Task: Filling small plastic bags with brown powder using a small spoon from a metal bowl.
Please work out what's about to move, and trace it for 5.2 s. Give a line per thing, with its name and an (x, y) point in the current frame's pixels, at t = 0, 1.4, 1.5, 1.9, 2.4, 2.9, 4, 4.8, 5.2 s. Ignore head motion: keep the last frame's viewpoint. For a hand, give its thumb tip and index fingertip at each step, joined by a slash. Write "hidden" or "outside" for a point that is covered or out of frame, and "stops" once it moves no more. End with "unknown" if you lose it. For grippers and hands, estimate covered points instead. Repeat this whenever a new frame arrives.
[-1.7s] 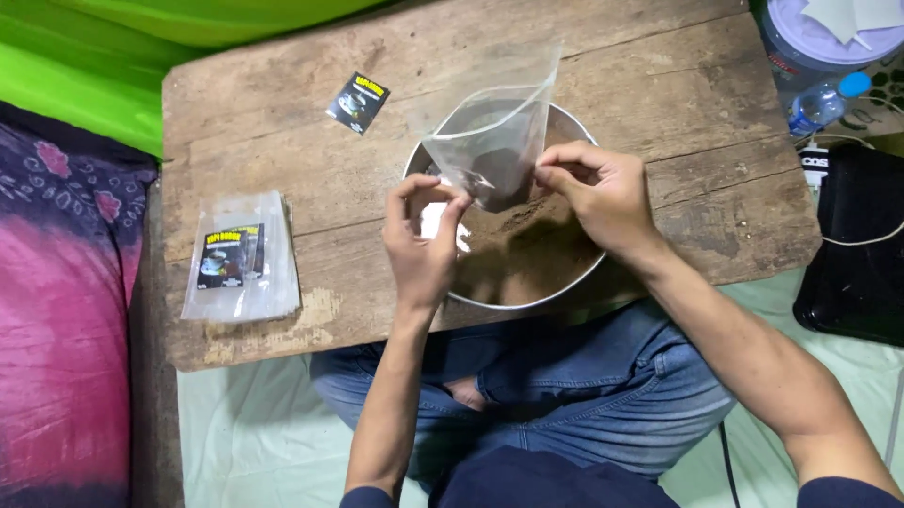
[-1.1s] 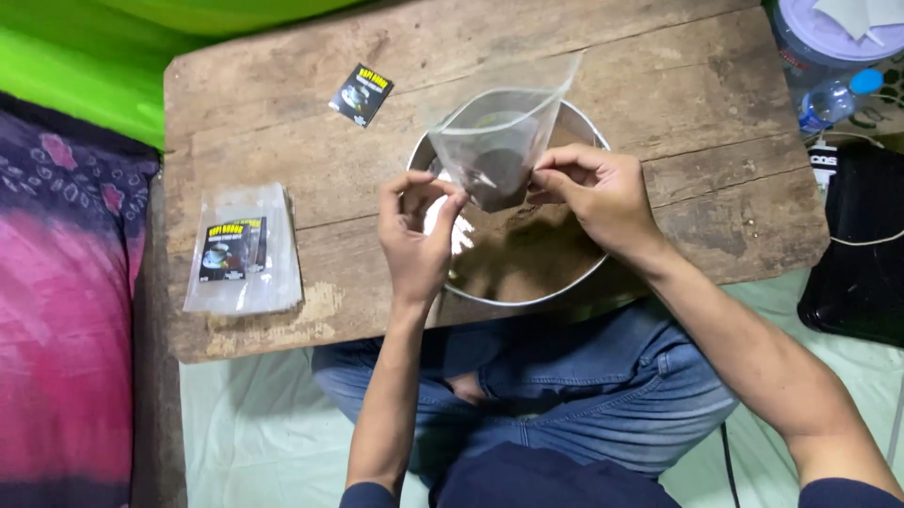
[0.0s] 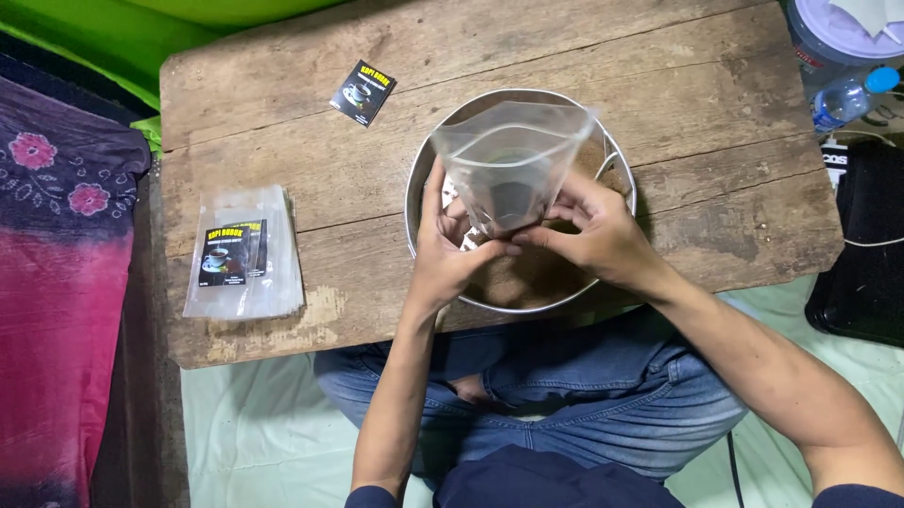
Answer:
clear zip pouch with black label: (508, 169) (499, 164) (497, 162) (498, 161) (498, 163) (507, 172) (518, 253) (519, 149) (495, 161)
left hand: (522, 250)/(445, 147) (514, 241)/(461, 157) (517, 247)/(501, 209) (513, 235)/(441, 151) (513, 236)/(467, 161) (514, 243)/(475, 175) (493, 225)/(452, 155) (499, 227)/(482, 182) (505, 236)/(494, 215)
right hand: (518, 236)/(520, 162) (522, 231)/(514, 191) (519, 241)/(532, 137) (520, 231)/(512, 178) (519, 227)/(514, 187) (523, 229)/(516, 192) (523, 279)/(503, 191) (526, 232)/(519, 199) (520, 234)/(513, 155)

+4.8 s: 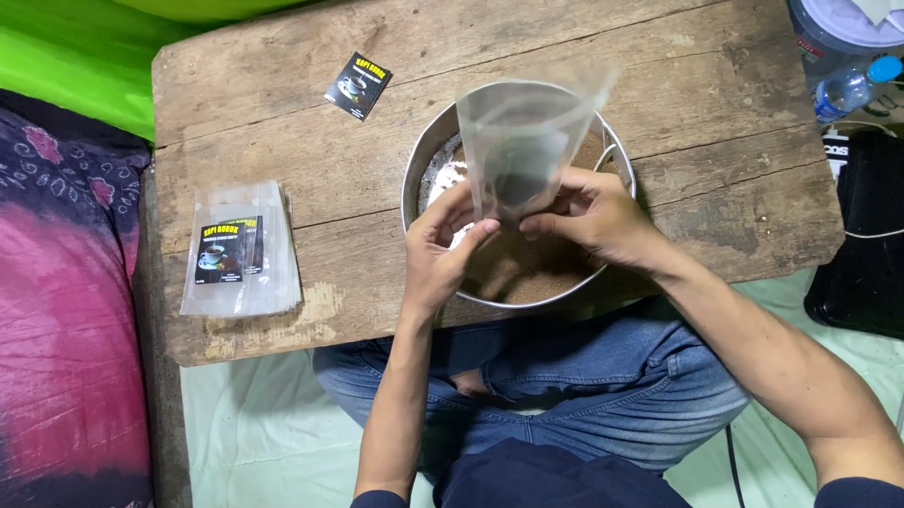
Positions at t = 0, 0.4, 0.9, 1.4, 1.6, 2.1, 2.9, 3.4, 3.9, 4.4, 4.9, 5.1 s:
clear zip pouch with black label: (523, 144) (498, 156) (504, 156) (503, 155) (506, 160) (489, 159) (487, 157) (490, 152) (472, 166) (486, 184) (485, 156) (486, 156)
left hand: (502, 223)/(485, 178) (508, 232)/(497, 211) (504, 232)/(495, 213) (512, 235)/(504, 223) (508, 233)/(502, 215) (517, 258)/(474, 166) (520, 250)/(437, 144) (515, 247)/(441, 145) (510, 252)/(461, 167) (504, 241)/(494, 223) (513, 243)/(476, 169) (505, 243)/(468, 168)
right hand: (529, 228)/(522, 195) (523, 230)/(516, 150) (513, 233)/(505, 160) (529, 226)/(522, 201) (530, 223)/(522, 202) (525, 223)/(527, 149) (524, 238)/(522, 148) (523, 248)/(520, 156) (526, 245)/(516, 171) (521, 246)/(513, 207) (523, 248)/(518, 206) (518, 247)/(517, 213)

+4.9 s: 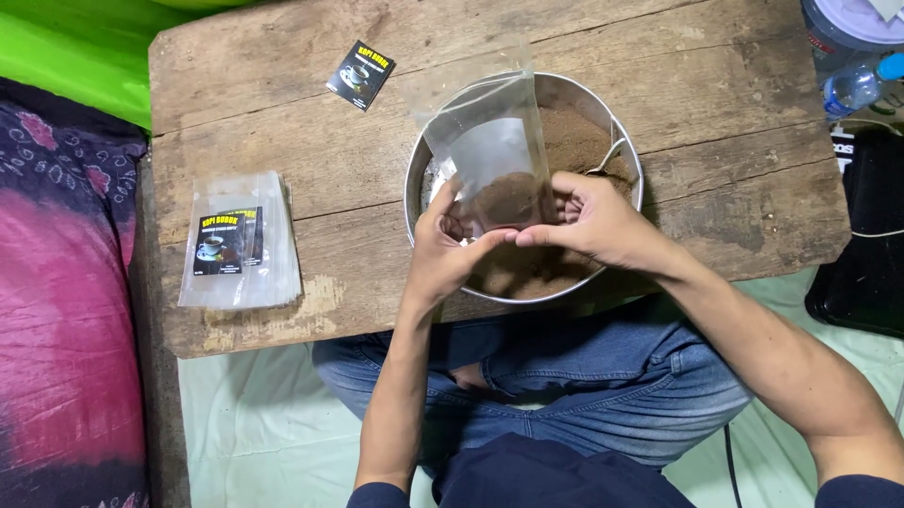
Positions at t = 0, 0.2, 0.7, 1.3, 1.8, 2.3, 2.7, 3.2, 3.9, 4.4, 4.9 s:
clear zip pouch with black label: (489, 150) (490, 149) (481, 153) (484, 167) (530, 194) (517, 149) (521, 187) (494, 178) (503, 163) (511, 132) (514, 142)
left hand: (517, 238)/(480, 163) (508, 239)/(471, 162) (505, 234)/(475, 162) (508, 234)/(493, 213) (515, 236)/(510, 186) (508, 227)/(505, 197) (511, 227)/(507, 212) (513, 234)/(496, 214) (513, 233)/(502, 206) (498, 209)/(487, 189) (482, 201)/(478, 194)
right hand: (527, 244)/(522, 201) (522, 242)/(521, 208) (524, 255)/(521, 173) (522, 247)/(514, 159) (513, 230)/(505, 190) (533, 225)/(524, 178) (539, 219)/(534, 194) (525, 235)/(520, 165) (538, 216)/(526, 187) (562, 183)/(554, 156) (554, 200)/(557, 159)

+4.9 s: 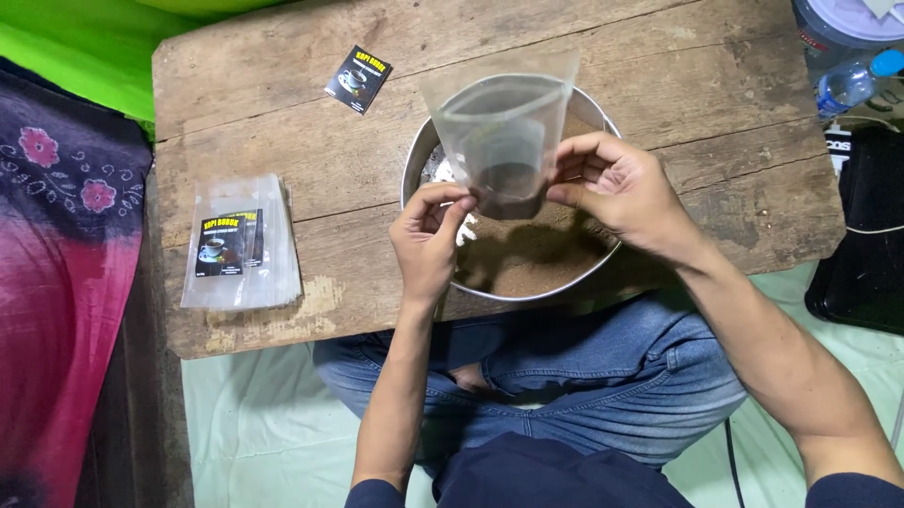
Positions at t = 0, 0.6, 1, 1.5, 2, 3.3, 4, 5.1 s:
clear zip pouch with black label: (504, 138) (501, 144) (511, 139) (525, 175) (527, 162) (471, 159) (414, 165) (452, 197)
left hand: (474, 197)/(469, 191) (476, 195)/(478, 192) (488, 191)/(489, 192) (489, 197)/(486, 192) (488, 199)/(485, 198) (519, 221)/(422, 154) (504, 196)/(410, 129) (511, 194)/(444, 147)
right hand: (545, 195)/(548, 155) (552, 198)/(546, 192) (554, 193)/(553, 186) (546, 166)/(545, 162) (538, 191)/(532, 192) (533, 188)/(533, 186) (590, 158)/(591, 127) (645, 102)/(648, 79)

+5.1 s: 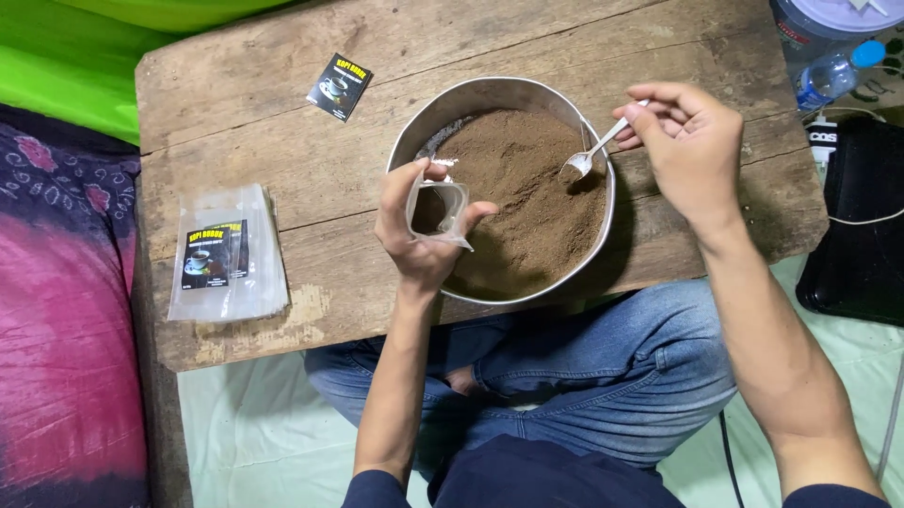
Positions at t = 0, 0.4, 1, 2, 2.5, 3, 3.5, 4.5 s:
clear zip pouch with black label: (438, 212) (451, 202) (470, 193) (391, 198) (450, 211) (462, 195) stops
small white plastic spoon: (599, 144) (597, 143) (605, 129) (586, 154) (577, 179) (598, 152) (600, 152) (598, 123)
left hand: (497, 207)/(427, 163) (504, 207)/(436, 157) (519, 215)/(455, 148) (378, 194)/(349, 114) (512, 206)/(439, 154) (512, 207)/(450, 147) (511, 205)/(446, 144) (518, 239)/(440, 148)
right hand: (632, 109)/(633, 87) (637, 108)/(638, 87) (656, 88)/(662, 60) (629, 120)/(641, 97) (586, 159)/(577, 150) (627, 124)/(625, 107) (631, 118)/(629, 102) (634, 86)/(655, 55)

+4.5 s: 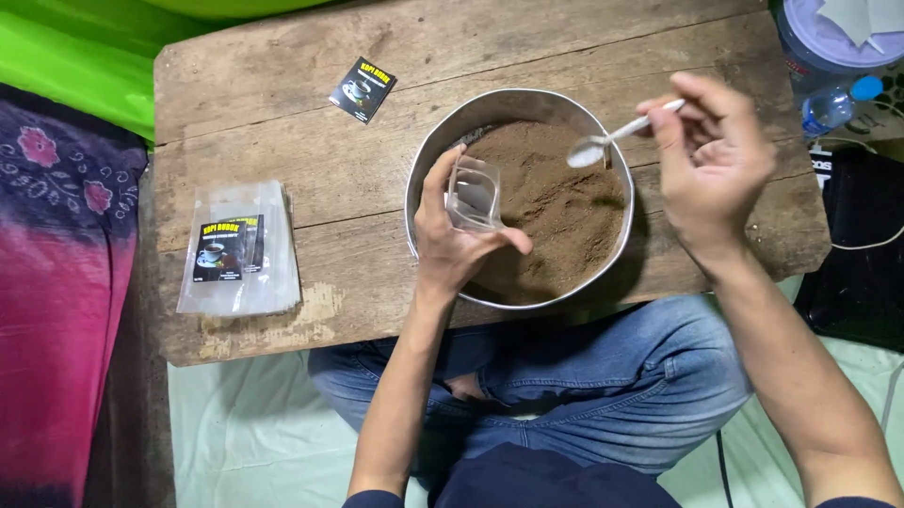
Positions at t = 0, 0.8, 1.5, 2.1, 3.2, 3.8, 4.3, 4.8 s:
clear zip pouch with black label: (475, 195) (463, 213) (490, 189) (434, 194) (448, 213) (466, 206) (469, 199) (481, 201)
small white plastic spoon: (619, 134) (627, 160) (619, 129) (629, 140) (605, 174) (607, 170) (609, 159) (487, 190)
left hand: (533, 242)/(462, 150) (529, 213)/(452, 159) (544, 217)/(478, 145) (423, 183)/(408, 120) (510, 197)/(436, 165) (515, 201)/(456, 161) (520, 205)/(459, 154) (520, 205)/(473, 155)
right hand: (654, 101)/(678, 73) (670, 125)/(683, 106) (689, 91)/(737, 56) (688, 118)/(738, 91) (632, 145)/(630, 134) (649, 141)/(646, 124) (657, 131)/(659, 113) (517, 206)/(509, 194)

